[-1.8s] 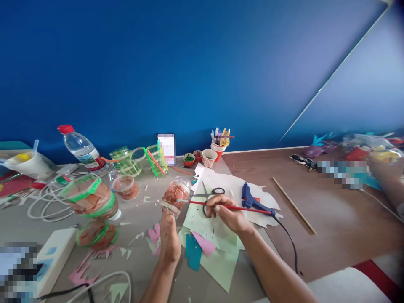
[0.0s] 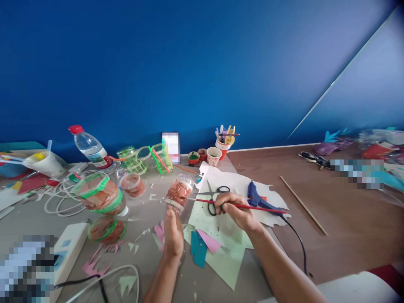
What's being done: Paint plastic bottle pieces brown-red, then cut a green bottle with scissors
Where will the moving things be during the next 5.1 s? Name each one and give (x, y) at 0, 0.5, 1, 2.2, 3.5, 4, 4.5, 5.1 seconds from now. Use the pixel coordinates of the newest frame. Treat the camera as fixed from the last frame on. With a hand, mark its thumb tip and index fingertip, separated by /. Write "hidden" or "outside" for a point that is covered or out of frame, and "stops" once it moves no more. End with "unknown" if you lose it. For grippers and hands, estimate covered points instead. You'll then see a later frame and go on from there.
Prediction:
red-handled paintbrush: (234, 205) (232, 208) (236, 203) (233, 201) (244, 189) (244, 190) (241, 195) (244, 188)
left hand: (168, 208)/(178, 200) (174, 208)/(178, 204) (155, 204)/(172, 190) (157, 202)/(174, 189) (152, 202)/(171, 189) (167, 207)/(180, 194) (190, 217)/(184, 205) (188, 216)/(182, 205)
right hand: (223, 205)/(216, 206) (219, 207)/(212, 209) (222, 204)/(217, 206) (220, 199)/(217, 202) (242, 186)/(236, 186) (242, 186)/(236, 188) (236, 191)/(229, 194) (245, 186)/(239, 188)

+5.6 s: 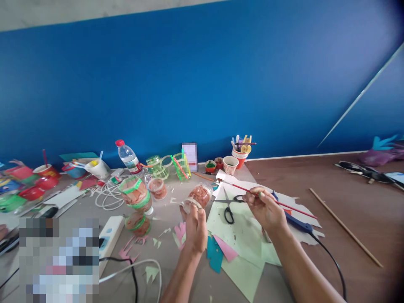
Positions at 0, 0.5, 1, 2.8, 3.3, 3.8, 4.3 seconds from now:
red-handled paintbrush: (262, 197) (265, 196) (265, 196) (265, 196) (265, 197) (270, 199) (264, 197)
clear bottle piece with brown-red paint and white rim: (198, 198) (180, 184) (184, 188) (184, 183) stops
clear bottle piece with brown-red paint: (157, 188) (157, 188) (157, 188) (159, 187) (158, 179) (239, 156) (236, 198)
left hand: (201, 208)/(200, 201) (195, 179)/(190, 186) (196, 173)/(190, 185) (171, 179)/(168, 175) (169, 169)/(163, 170) (217, 146)/(214, 145) (220, 204)/(220, 196)
right hand: (259, 193)/(253, 193) (258, 192)/(253, 192) (256, 191)/(251, 192) (257, 191)/(252, 191) (256, 190)/(251, 192) (265, 189)/(253, 183) (259, 189)/(245, 181)

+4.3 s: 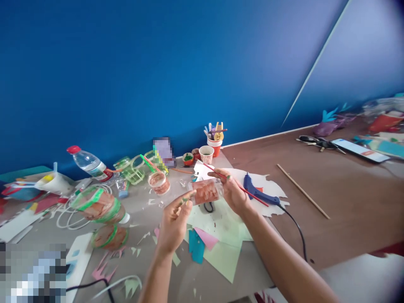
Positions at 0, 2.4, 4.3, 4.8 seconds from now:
red-handled paintbrush: (234, 183) (213, 152) hidden (204, 134)
clear bottle piece with brown-red paint: (204, 192) (172, 191) hidden (174, 188)
left hand: (190, 200)/(193, 191) (165, 197)/(180, 184) unknown
right hand: (228, 177)/(216, 171) (199, 148)/(196, 151) unknown

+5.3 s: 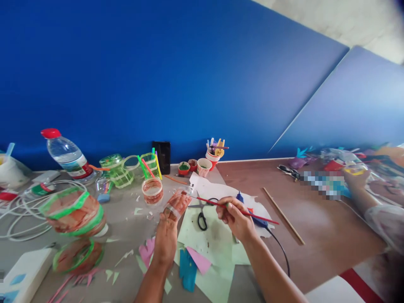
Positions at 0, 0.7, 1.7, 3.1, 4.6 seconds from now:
red-handled paintbrush: (232, 210) (231, 218) (231, 216) (236, 210) (234, 211)
left hand: (161, 209)/(173, 196) (171, 216)/(177, 201) (178, 221)/(178, 200) (183, 226)/(182, 202) (188, 228)/(184, 201)
right hand: (228, 204)/(220, 204) (222, 213)/(214, 216) (224, 211)/(219, 213) (229, 205)/(224, 207) (228, 207)/(224, 209)

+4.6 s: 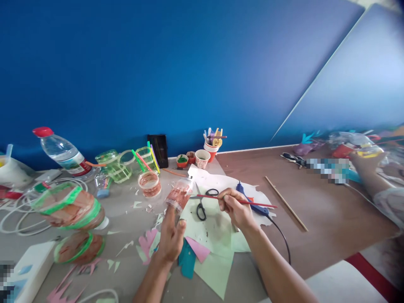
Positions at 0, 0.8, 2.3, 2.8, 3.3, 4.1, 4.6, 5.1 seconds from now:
red-handled paintbrush: (230, 200) (230, 199) (229, 199) (234, 197) (233, 197) (234, 195) (195, 230) hidden
right hand: (224, 196)/(220, 199) (224, 196)/(221, 198) (226, 196)/(222, 199) (227, 194)/(224, 197) (227, 194)/(224, 197) (234, 193)/(228, 193) (201, 239)/(185, 241) (212, 230)/(200, 229)

